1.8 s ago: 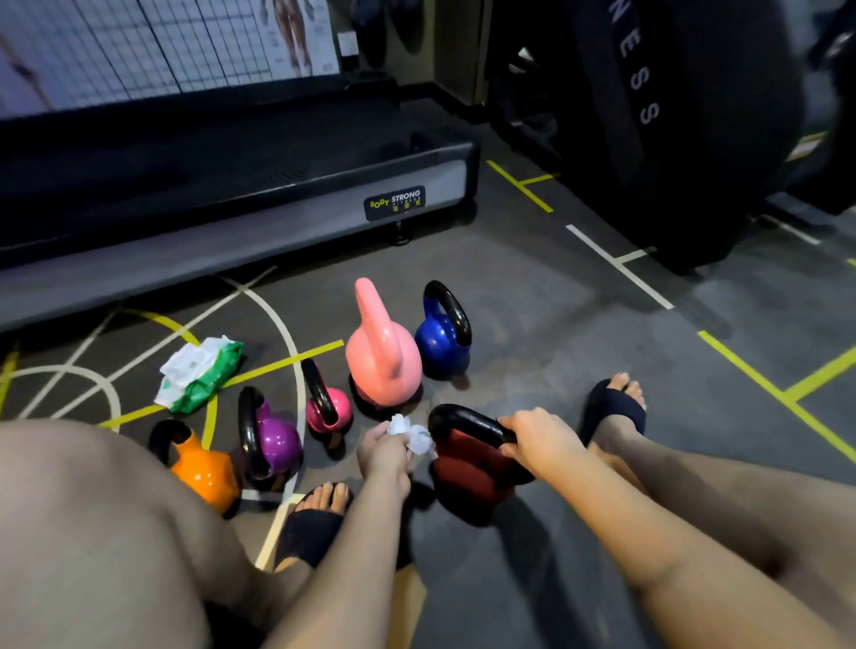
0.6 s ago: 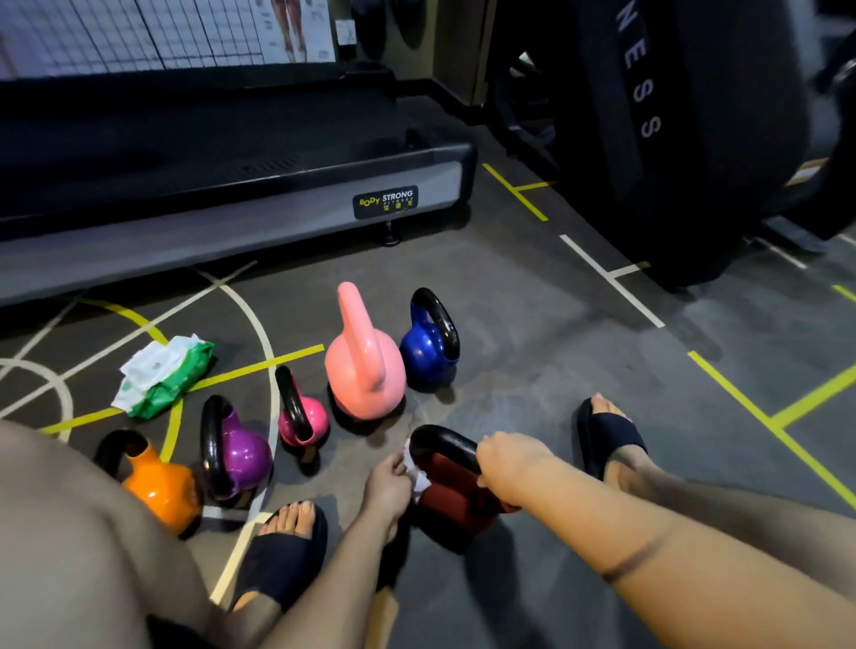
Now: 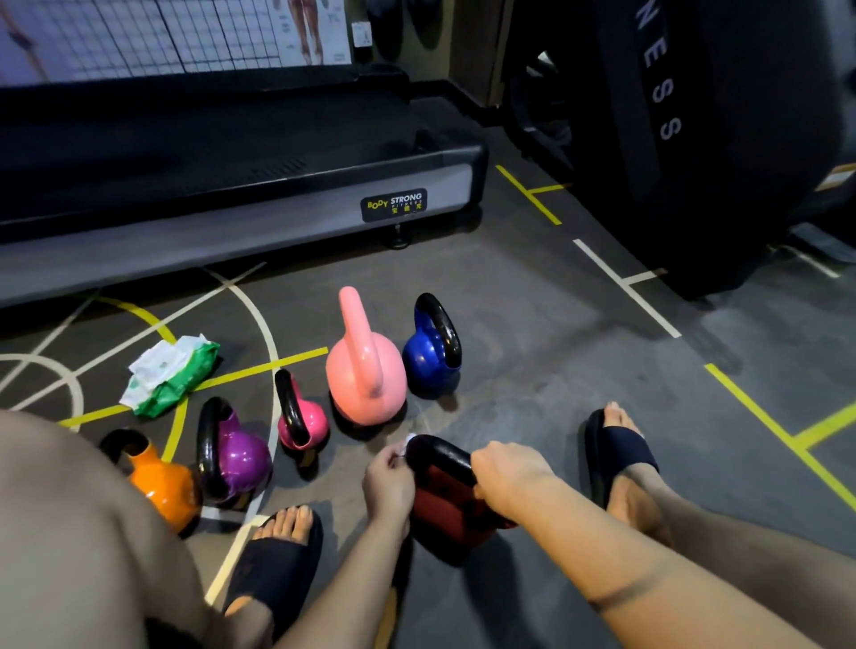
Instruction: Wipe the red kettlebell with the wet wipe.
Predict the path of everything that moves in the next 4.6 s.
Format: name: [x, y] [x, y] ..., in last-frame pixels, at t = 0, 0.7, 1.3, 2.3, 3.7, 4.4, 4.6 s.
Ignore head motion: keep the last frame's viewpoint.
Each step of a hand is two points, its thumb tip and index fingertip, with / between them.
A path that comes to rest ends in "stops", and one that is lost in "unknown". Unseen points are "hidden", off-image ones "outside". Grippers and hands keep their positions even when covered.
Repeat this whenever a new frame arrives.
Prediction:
red kettlebell with black handle: [452, 498] [458, 506] [470, 509] [457, 495] [455, 506] [451, 496] [446, 498]
white wet wipe: [405, 447] [426, 433] [435, 442] [480, 458] [462, 466] [475, 471] [462, 459]
left hand: [402, 461]/[413, 446] [412, 459]/[422, 433] [428, 480]/[448, 438] [487, 513]/[507, 465] [429, 436]/[435, 425] [433, 429]/[435, 434] [438, 429]/[435, 436]
right hand: [486, 475]/[484, 466] [480, 483]/[481, 460] [476, 495]/[489, 469] [501, 489]/[501, 443] [460, 474]/[459, 443] [472, 483]/[475, 464] [457, 463]/[457, 454]

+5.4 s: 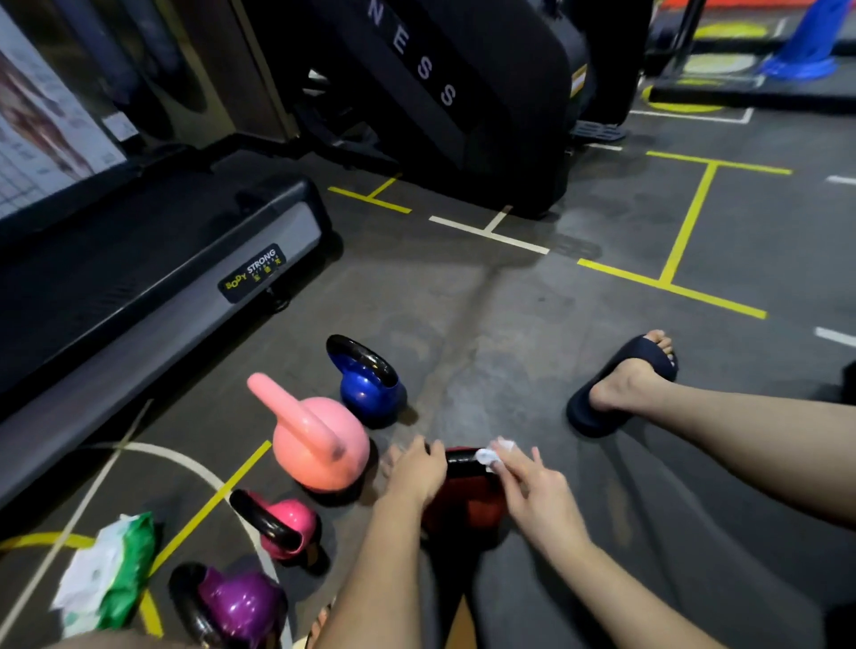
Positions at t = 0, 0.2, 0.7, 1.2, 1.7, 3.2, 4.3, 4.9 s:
red kettlebell with black handle: [465, 495] [462, 495] [465, 495] [466, 492] [465, 493] [470, 497] [488, 487] [488, 490]
white wet wipe: [494, 454] [492, 446] [517, 455] [524, 469] [520, 466] [492, 429] [505, 515] [505, 515]
left hand: [434, 443]/[422, 445] [444, 438]/[425, 437] [453, 439]/[424, 435] [453, 437]/[415, 431] [453, 438]/[415, 434] [448, 447]/[386, 446] [488, 489]/[475, 450] [481, 493]/[466, 462]
right hand: [500, 468]/[492, 448] [491, 455]/[482, 441] [521, 464]/[512, 457] [529, 476]/[523, 506] [525, 472]/[519, 463] [493, 423]/[486, 422] [507, 518]/[501, 514] [506, 521]/[492, 532]

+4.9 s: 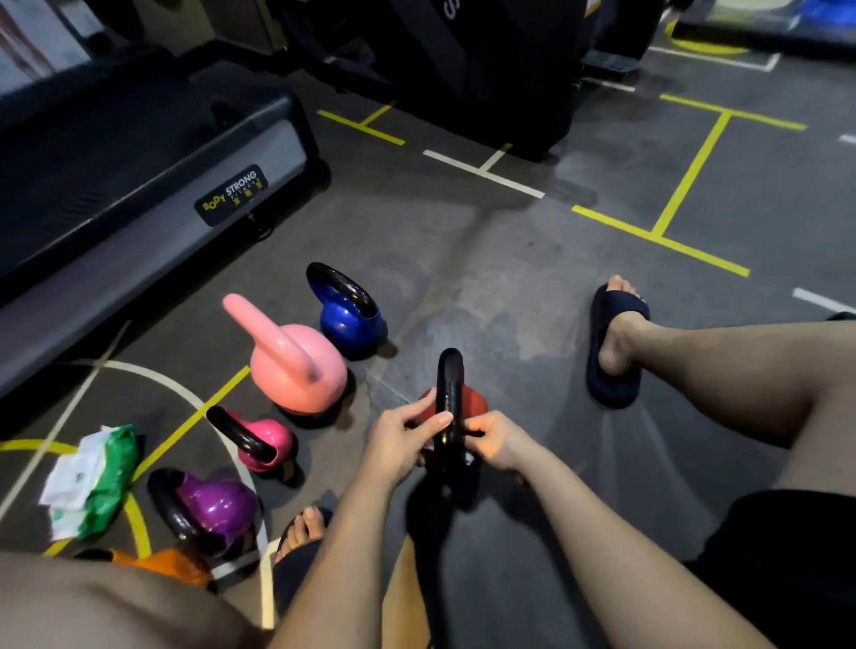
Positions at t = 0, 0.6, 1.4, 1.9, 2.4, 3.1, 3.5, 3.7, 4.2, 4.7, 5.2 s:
white wet wipe: [469, 439] [468, 452] [469, 454] [469, 456] [465, 453] [466, 446] [468, 440] [467, 427] [467, 397] [465, 385] [464, 386]
left hand: [447, 416]/[437, 389] [447, 419]/[438, 392] [442, 411]/[425, 387] [448, 417]/[436, 392] [449, 416]/[447, 396] [453, 418]/[448, 393] [454, 420]/[450, 399] [456, 420]/[454, 397] [452, 419]/[444, 364] stops
right hand: [470, 444]/[455, 453] [450, 441]/[440, 437] [461, 442]/[451, 455] [459, 446]/[445, 453] [461, 443]/[450, 442] [448, 438]/[439, 430] [463, 431]/[447, 414] [466, 422]/[452, 409] [467, 393]/[459, 387] [457, 383]/[453, 379] [457, 392]/[468, 387]

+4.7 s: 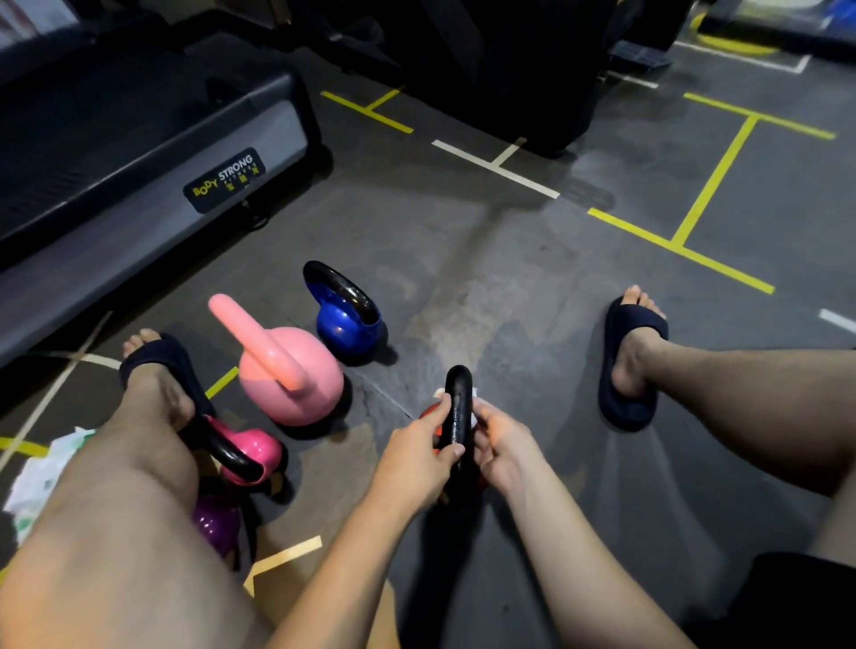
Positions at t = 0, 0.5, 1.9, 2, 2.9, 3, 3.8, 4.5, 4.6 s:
red kettlebell with black handle: [459, 436] [458, 436] [458, 438] [457, 438] [461, 441] [463, 442] [464, 440] [470, 461] [469, 462]
white wet wipe: [473, 408] [472, 408] [441, 402] [440, 400] [480, 469] [495, 442] [460, 372] [517, 427] [512, 422]
left hand: [460, 449]/[454, 385] [462, 446]/[456, 386] [460, 445]/[450, 388] [459, 444]/[450, 388] [456, 448]/[446, 397] [469, 448]/[444, 397] [448, 479]/[449, 402] [433, 445]/[422, 391] [431, 444]/[422, 391]
right hand: [465, 405]/[460, 400] [464, 414]/[476, 410] [464, 409]/[463, 404] [461, 412]/[457, 406] [488, 472]/[483, 479] [511, 429]/[497, 433] [487, 366]/[484, 377] [533, 443]/[513, 447] [532, 449]/[509, 452]

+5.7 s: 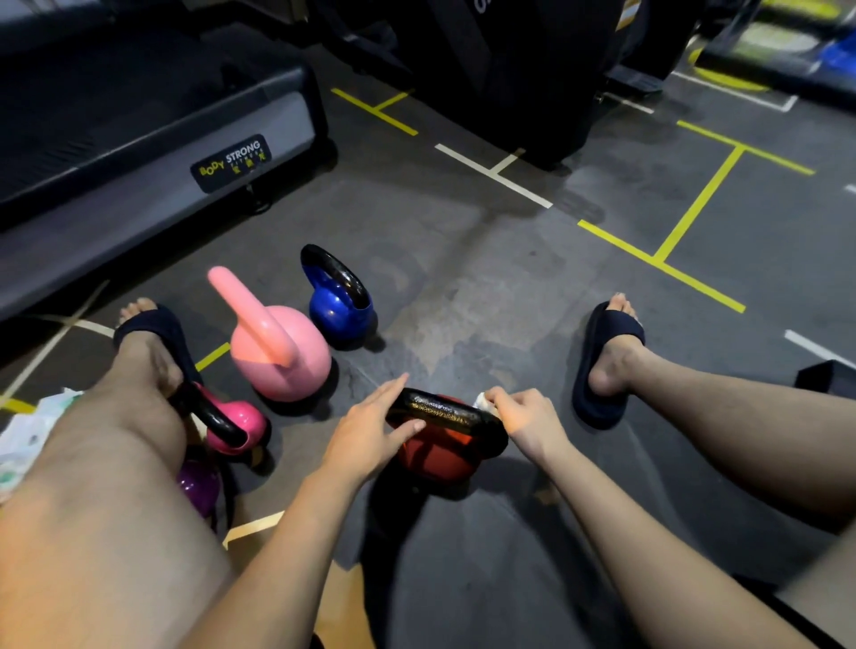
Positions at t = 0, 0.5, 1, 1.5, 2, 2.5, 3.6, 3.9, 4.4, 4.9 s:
white wet wipe: [484, 403] [460, 392] [463, 394] [476, 402] [456, 397] [442, 392] [411, 386] [393, 384] [400, 381] [408, 377]
left hand: [421, 421]/[406, 369] [422, 420]/[405, 368] [425, 416]/[405, 368] [426, 415]/[403, 368] [427, 416]/[403, 369] [426, 416]/[383, 373] [431, 418]/[380, 386] [426, 417]/[401, 406] [427, 415]/[404, 404] [435, 415]/[380, 378]
right hand: [492, 395]/[511, 429] [464, 392]/[458, 408] [467, 391]/[465, 412] [475, 403]/[475, 423] [463, 400]/[449, 399] [446, 396]/[435, 397] [410, 384]/[406, 392] [397, 382]/[389, 385] [425, 398]/[409, 400] [424, 375]/[411, 373]

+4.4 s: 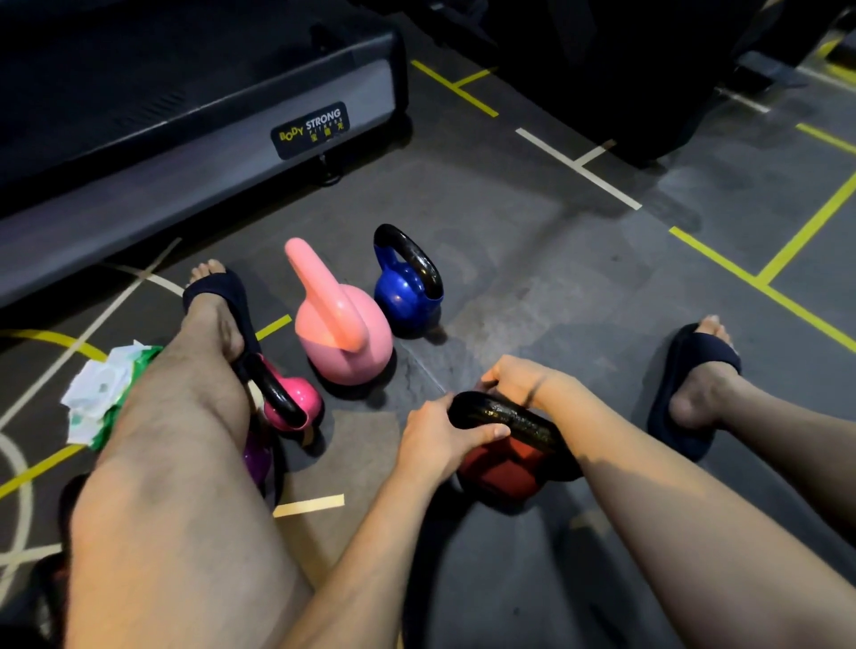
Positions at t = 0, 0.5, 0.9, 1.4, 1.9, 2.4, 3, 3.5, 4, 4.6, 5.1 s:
red kettlebell with black handle: [507, 454] [515, 455] [532, 474] [516, 457] [518, 454] [514, 453] [512, 454] [516, 453] [522, 456] [521, 453] [507, 448]
white wet wipe: [478, 386] [490, 384] [517, 422] [458, 445] [467, 437] [446, 417] [459, 416] [475, 423] [483, 417] [496, 426] [527, 473]
left hand: [507, 429]/[477, 411] [522, 433]/[453, 378] [510, 417]/[509, 392] [443, 446]/[435, 437] [475, 445]/[462, 427] [450, 436]/[449, 423] [459, 422]/[470, 420] [473, 425]/[485, 426] [484, 423]/[481, 418] [499, 432]/[501, 426] [525, 478]/[526, 477]
right hand: [497, 405]/[478, 405] [508, 384]/[495, 380] [509, 398]/[516, 386] [542, 446]/[536, 400] [541, 442]/[534, 399] [542, 441]/[530, 399] [543, 438]/[530, 398] [543, 438]/[531, 396] [542, 438]/[538, 393] [535, 432]/[516, 440] [537, 433]/[517, 427]

